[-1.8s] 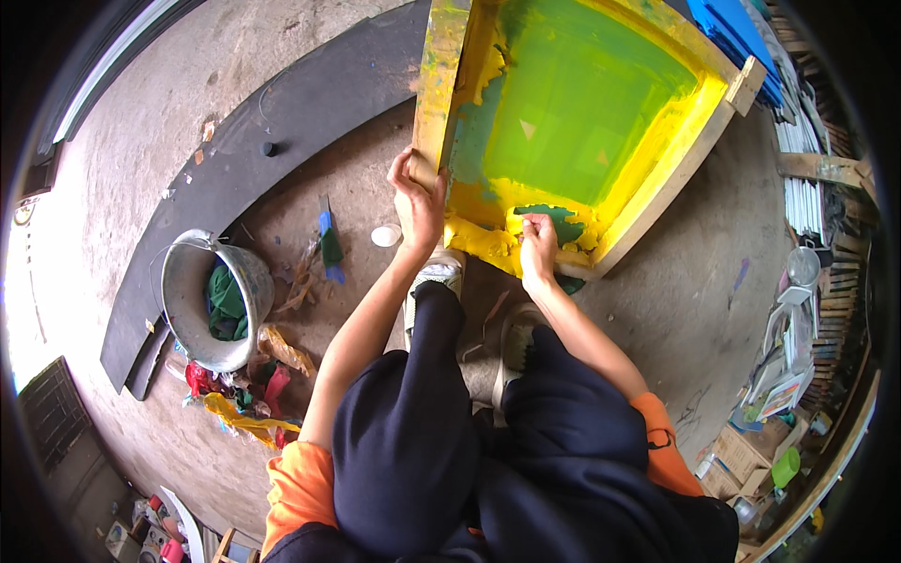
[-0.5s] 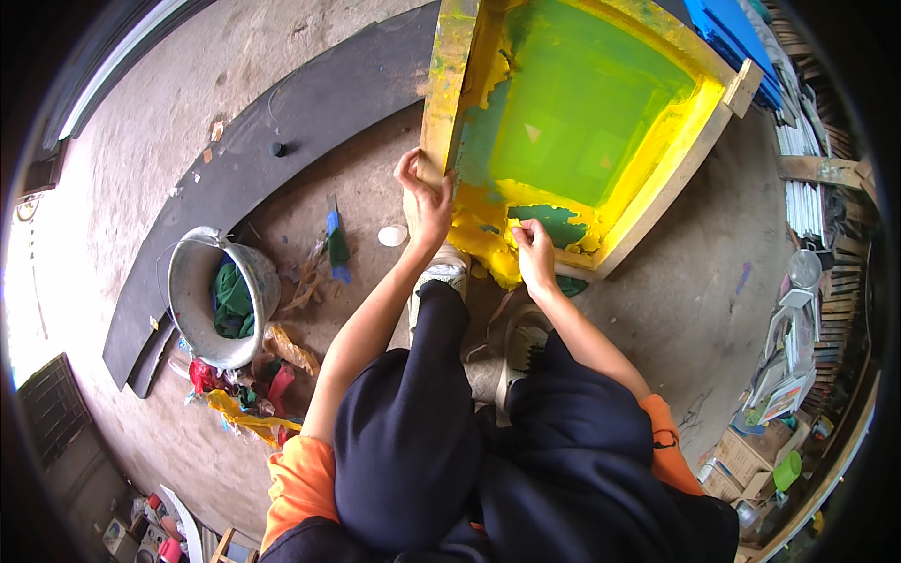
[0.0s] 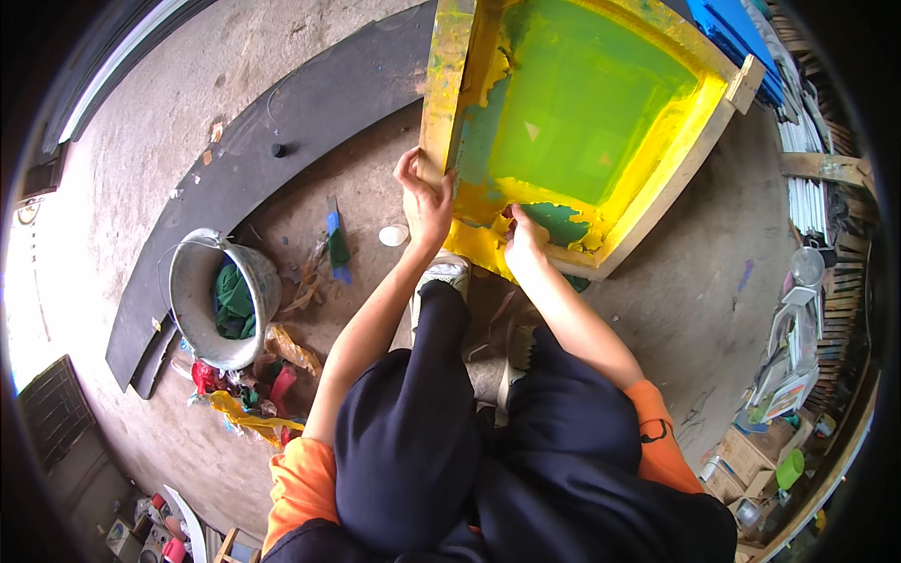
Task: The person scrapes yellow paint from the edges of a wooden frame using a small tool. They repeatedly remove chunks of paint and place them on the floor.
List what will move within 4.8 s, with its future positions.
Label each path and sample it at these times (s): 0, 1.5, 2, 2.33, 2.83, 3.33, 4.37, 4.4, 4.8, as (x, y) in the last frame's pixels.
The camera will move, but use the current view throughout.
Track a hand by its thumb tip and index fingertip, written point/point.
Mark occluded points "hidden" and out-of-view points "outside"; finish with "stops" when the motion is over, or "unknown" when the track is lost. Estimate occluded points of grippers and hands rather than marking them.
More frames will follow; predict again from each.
right hand: (515, 202)/(511, 206) (513, 191)/(516, 197) (522, 199)/(518, 203) (518, 197)/(512, 204) (519, 211)/(514, 201) (514, 188)/(511, 189) (514, 200)/(507, 205) (515, 197)/(507, 205) (499, 188)/(498, 192)

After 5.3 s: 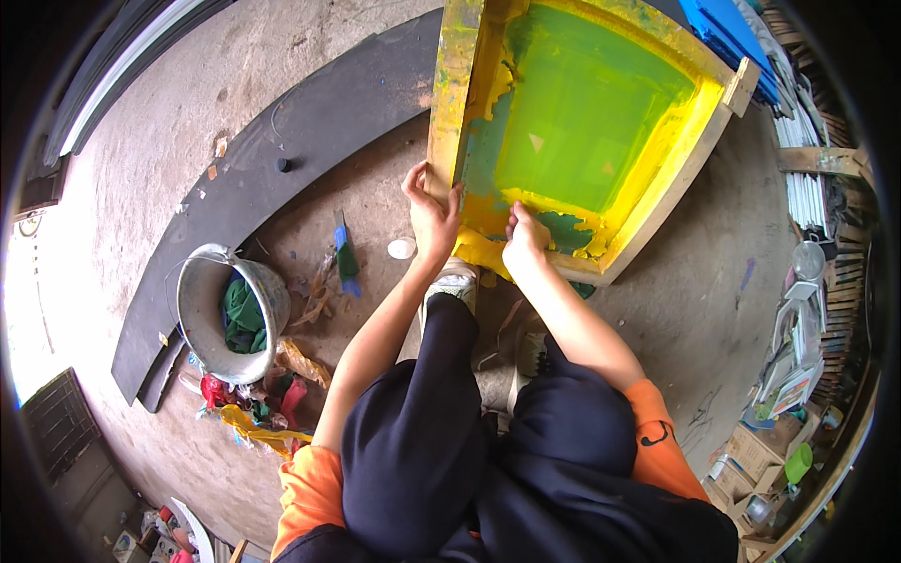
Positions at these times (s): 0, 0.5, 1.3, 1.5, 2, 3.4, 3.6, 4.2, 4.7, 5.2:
right hand: (518, 203)/(515, 204) (500, 181)/(495, 185) (557, 210)/(555, 215) (567, 199)/(562, 204) (562, 216)/(567, 211) (544, 217)/(536, 208) (539, 215)/(535, 207) (538, 218)/(536, 211) (548, 192)/(551, 185) (543, 216)/(546, 209)

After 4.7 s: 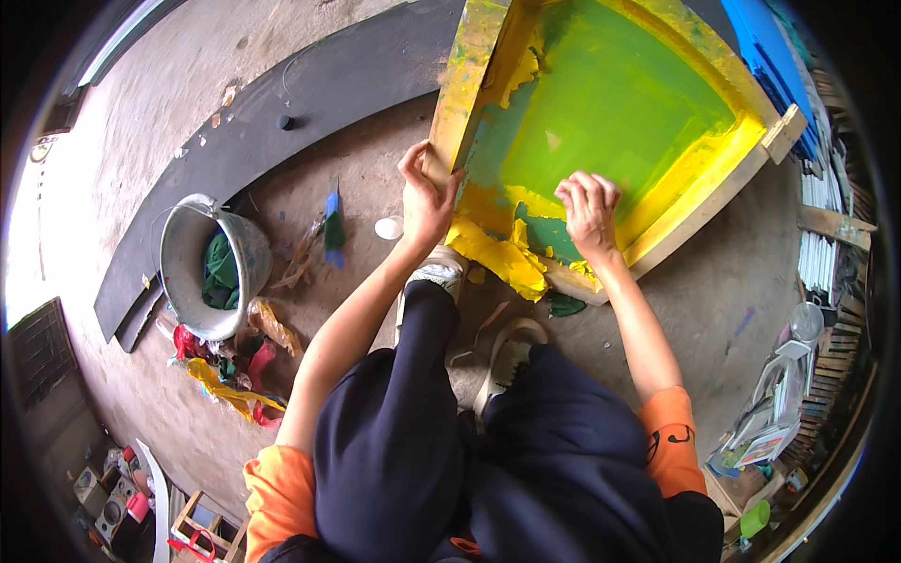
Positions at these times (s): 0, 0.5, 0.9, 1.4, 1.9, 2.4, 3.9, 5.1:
right hand: (559, 197)/(563, 190) (549, 221)/(554, 214) (551, 212)/(557, 206) (547, 216)/(550, 210) (530, 208)/(535, 198) (532, 208)/(541, 202) (520, 199)/(519, 193) (540, 177)/(543, 177)

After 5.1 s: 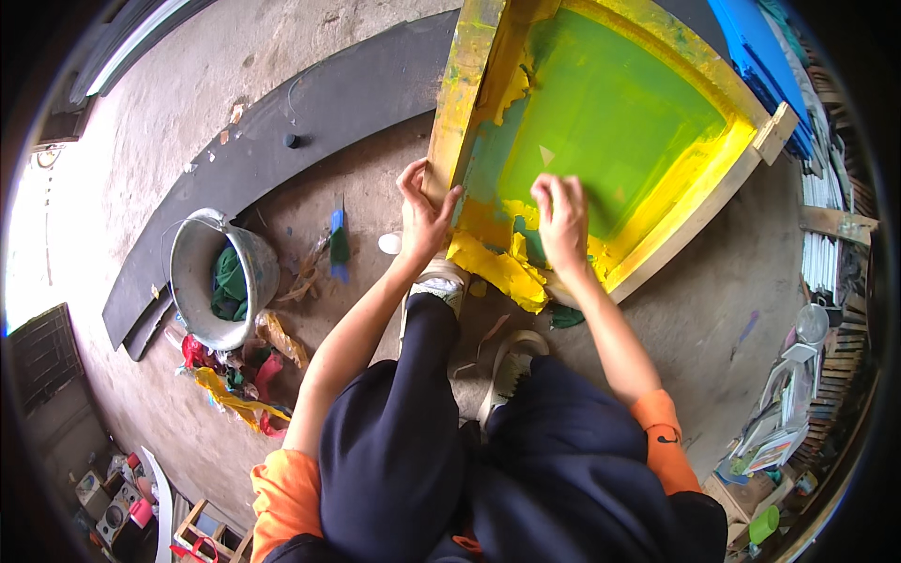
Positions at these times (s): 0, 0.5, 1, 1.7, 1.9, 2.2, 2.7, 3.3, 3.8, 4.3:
peeled strip of yellow paint: (501, 272) (491, 270) (497, 307) (582, 297) stops
left hand: (459, 187)/(421, 160) (455, 170)/(437, 159) (456, 164)/(441, 165) (442, 160)/(444, 172) (441, 160)/(442, 175) (443, 161)/(443, 174) (455, 221)/(437, 195) (465, 219)/(471, 208) (468, 213)/(469, 204) (454, 217)/(451, 211)
right hand: (536, 191)/(540, 191) (501, 240)/(516, 245) (492, 246)/(500, 253) (489, 248)/(492, 232) (471, 244)/(472, 228) (475, 240)/(476, 232) (527, 246)/(527, 240) (515, 245)/(512, 240) (516, 246)/(514, 241) (491, 225)/(485, 203)

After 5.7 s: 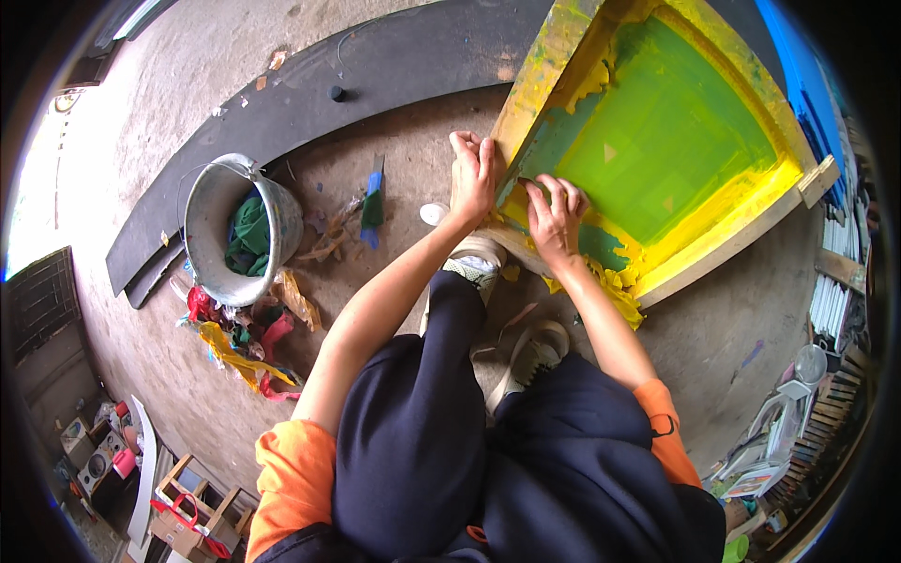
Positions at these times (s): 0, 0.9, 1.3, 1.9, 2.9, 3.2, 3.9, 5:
right hand: (534, 198)/(529, 184) (530, 211)/(528, 203) (536, 191)/(535, 182) (532, 202)/(529, 194) (526, 212)/(525, 204) (526, 191)/(529, 187) (525, 204)/(524, 197) (532, 234)/(529, 224)

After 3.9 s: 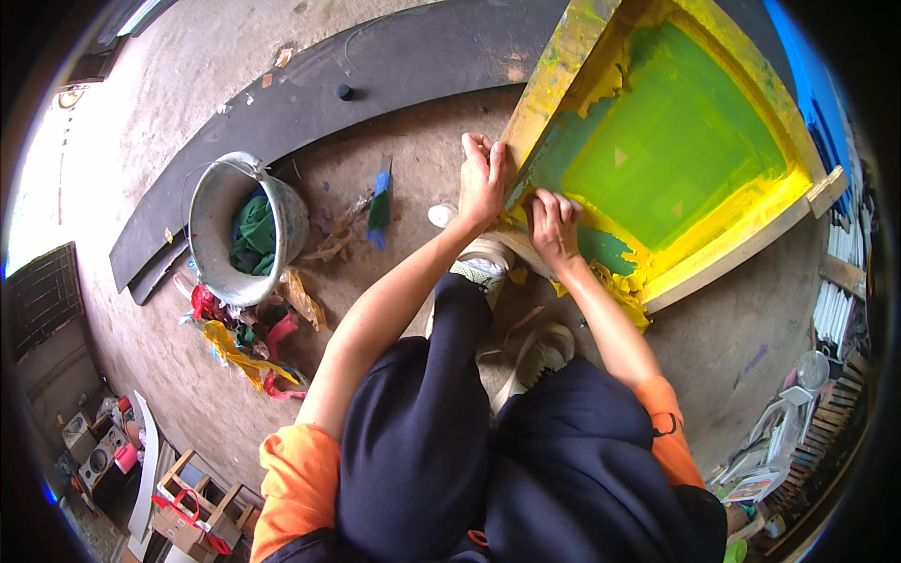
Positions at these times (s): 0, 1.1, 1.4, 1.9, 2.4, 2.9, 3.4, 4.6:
right hand: (533, 207)/(532, 199) (540, 237)/(537, 227) (541, 212)/(533, 201) (545, 249)/(548, 248) (557, 219)/(572, 235) (559, 217)/(559, 233) (535, 225)/(533, 243) (563, 212)/(559, 224)

